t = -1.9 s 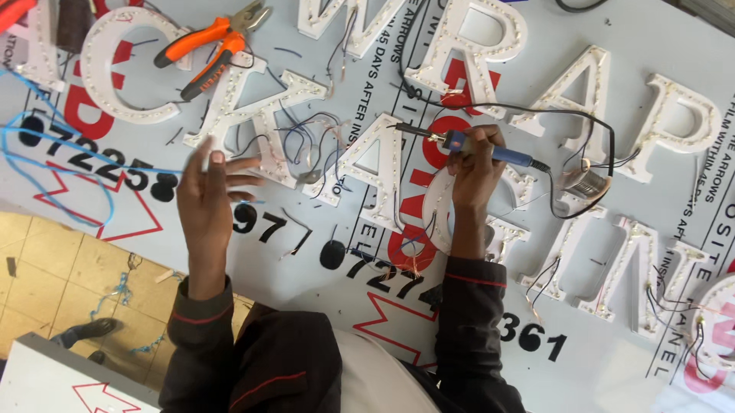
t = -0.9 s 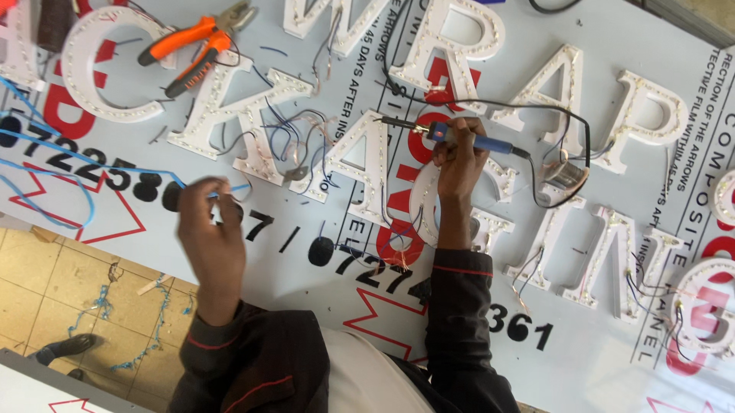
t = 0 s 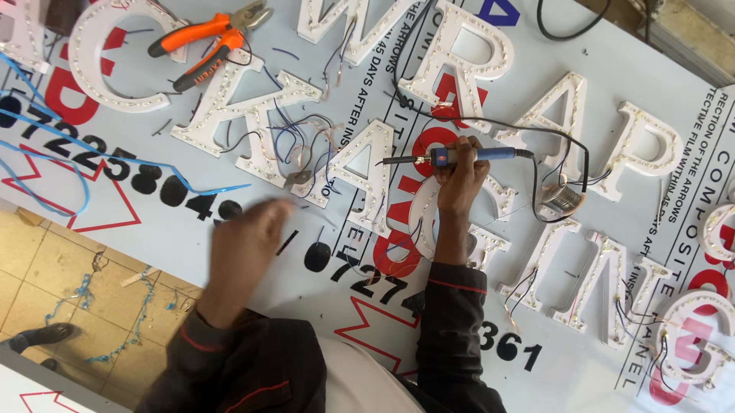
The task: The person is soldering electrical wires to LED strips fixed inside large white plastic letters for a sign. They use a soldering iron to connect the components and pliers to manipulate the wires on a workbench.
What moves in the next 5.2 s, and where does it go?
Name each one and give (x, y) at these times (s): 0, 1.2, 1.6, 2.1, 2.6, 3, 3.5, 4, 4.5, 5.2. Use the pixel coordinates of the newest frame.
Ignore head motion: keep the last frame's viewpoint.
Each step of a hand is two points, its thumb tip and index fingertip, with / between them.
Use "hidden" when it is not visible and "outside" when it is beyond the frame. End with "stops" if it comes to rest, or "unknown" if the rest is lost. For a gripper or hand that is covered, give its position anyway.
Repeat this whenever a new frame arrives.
short dark wire piece: hidden (320, 184) (325, 209) (345, 208) (365, 206) (373, 194) (378, 200) stops
left hand: (286, 213)/(291, 209) (323, 187)/(313, 195) (325, 215)/(323, 222) (261, 114)/(237, 99) (357, 210)/(361, 207) (371, 200)/(366, 199) (379, 203)/(371, 204) stops
right hand: (464, 134)/(447, 148) (467, 133)/(450, 145) (467, 133)/(452, 146) (468, 134)/(453, 148) (471, 138)/(454, 154) (460, 142)/(453, 156) (457, 146)/(451, 158) stops

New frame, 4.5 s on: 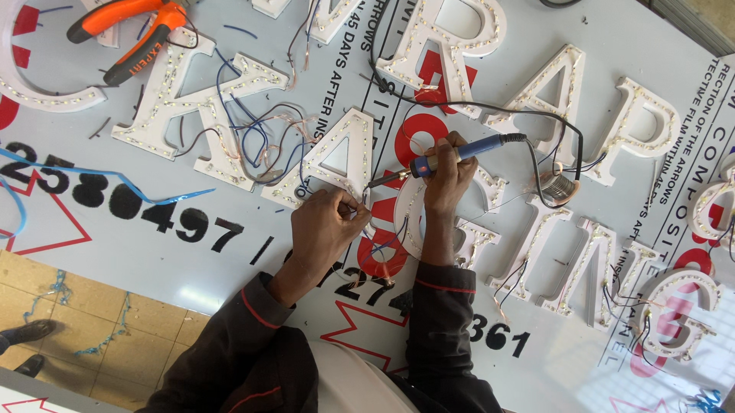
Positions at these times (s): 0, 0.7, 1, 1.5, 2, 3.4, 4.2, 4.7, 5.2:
blue soldering iron: (439, 161) (439, 161) (439, 161) (438, 159) (438, 160) (441, 160) (448, 159) (454, 151) (536, 339)
left hand: (363, 208)/(354, 209) (363, 208)/(354, 210) (362, 207)/(353, 208) (361, 207)/(353, 209) (362, 207)/(353, 209) (362, 206)/(353, 209) (310, 193)/(303, 194) (244, 154)/(240, 152) (189, 194)/(196, 188)
right hand: (441, 139)/(439, 152) (442, 138)/(439, 152) (442, 138)/(439, 152) (441, 139)/(439, 151) (442, 139)/(440, 152) (444, 138)/(440, 150) (455, 137)/(447, 152) (457, 130)/(444, 145) (558, 325)/(543, 338)

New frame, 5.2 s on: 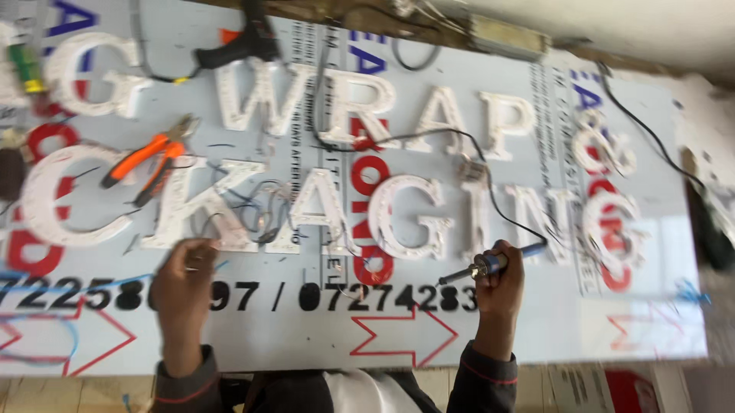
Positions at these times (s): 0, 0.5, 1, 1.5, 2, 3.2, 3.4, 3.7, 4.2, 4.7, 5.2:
blue soldering iron: (494, 262) (556, 302) (595, 201) (491, 110) (398, 80) (386, 90) stops
short thin wire with stripped ends: hidden (328, 273) (384, 259) (305, 146) (317, 126) (324, 120) stops
left hand: (213, 251)/(216, 247) (339, 283)/(330, 288) (379, 269)/(388, 268) (311, 144)/(308, 149) (320, 116)/(320, 124) (327, 120)/(324, 123) (329, 120)/(325, 123) (328, 121)/(324, 123) (329, 122)/(325, 125) stops
right hand: (502, 245)/(497, 258) (565, 279)/(562, 293) (603, 186)/(602, 199) (493, 93)/(486, 109) (397, 65)/(394, 80) (378, 77)/(381, 93) stops

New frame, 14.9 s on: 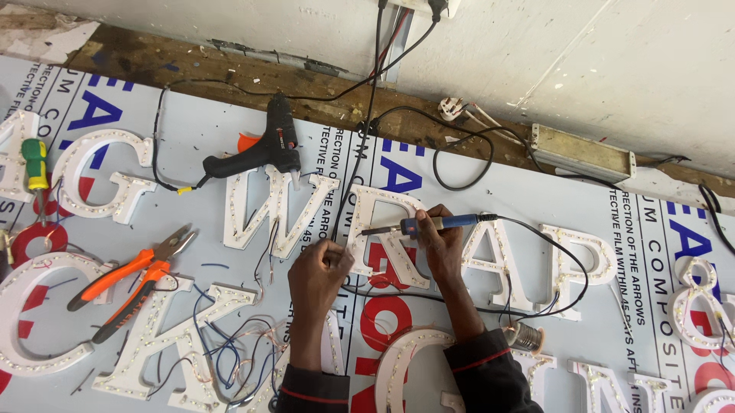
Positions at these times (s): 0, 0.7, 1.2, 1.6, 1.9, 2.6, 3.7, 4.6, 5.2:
blue soldering iron: (425, 224) (439, 218) (445, 219) (445, 219) (445, 218) (445, 219) (448, 213) (412, 244) (434, 223)
left hand: (349, 255)/(345, 255) (368, 337)/(373, 336) (356, 382)/(361, 370) (378, 339)/(372, 333) (353, 332)/(351, 336) (364, 378)/(371, 349) (395, 293)/(394, 293) (396, 278)/(399, 283) (389, 282)/(386, 275)
right hand: (420, 209)/(419, 222) (436, 205)/(433, 222) (442, 204)/(440, 220) (444, 202)/(440, 218) (443, 202)/(440, 219) (443, 202)/(440, 218) (447, 200)/(438, 214) (401, 268)/(405, 248) (419, 231)/(424, 220)

